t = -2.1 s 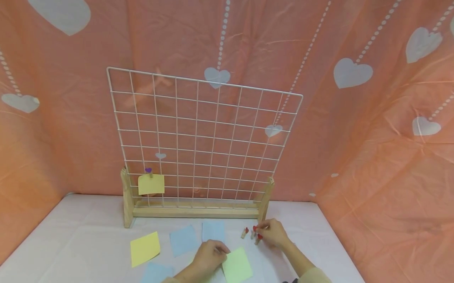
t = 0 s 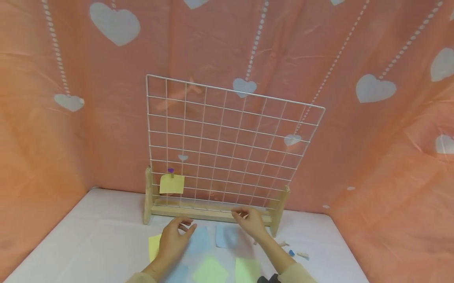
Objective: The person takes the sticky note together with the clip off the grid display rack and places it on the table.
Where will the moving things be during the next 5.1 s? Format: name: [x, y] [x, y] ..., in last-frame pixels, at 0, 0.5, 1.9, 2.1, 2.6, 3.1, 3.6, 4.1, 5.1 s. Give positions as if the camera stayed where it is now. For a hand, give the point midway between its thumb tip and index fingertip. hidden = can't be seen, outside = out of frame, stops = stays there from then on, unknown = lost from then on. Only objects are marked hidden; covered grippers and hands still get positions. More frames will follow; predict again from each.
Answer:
yellow sticky note: [172, 184] [172, 184] [172, 184] [172, 184] [169, 185] [169, 185] [170, 186] [167, 191] [162, 209]
wooden clip with purple heart: [171, 171] [171, 171] [171, 171] [171, 171] [171, 171] [171, 171] [172, 173] [177, 174] [207, 191]
left hand: [192, 225] [170, 214] [159, 190] [159, 190] [157, 190] [157, 190] [157, 191] [153, 197] [146, 214]
right hand: [229, 213] [206, 200] [172, 175] [170, 173] [167, 169] [168, 169] [168, 170] [174, 172] [203, 191]

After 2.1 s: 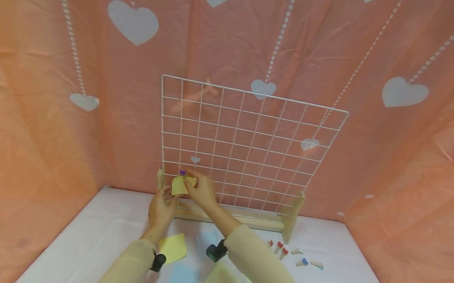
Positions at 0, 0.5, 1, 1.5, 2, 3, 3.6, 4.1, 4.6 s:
yellow sticky note: [182, 186] [180, 186] [180, 187] [181, 188] [179, 193] [173, 211] [170, 219] [165, 224] hidden
wooden clip with purple heart: [183, 174] [183, 172] [183, 173] [184, 174] [189, 176] [219, 194] [239, 206] [253, 213] hidden
left hand: [171, 191] [169, 191] [169, 192] [169, 193] [165, 199] [158, 216] [153, 224] [149, 228] unknown
right hand: [182, 175] [179, 170] [180, 170] [181, 172] [186, 174] [216, 194] [235, 204] [249, 213] unknown

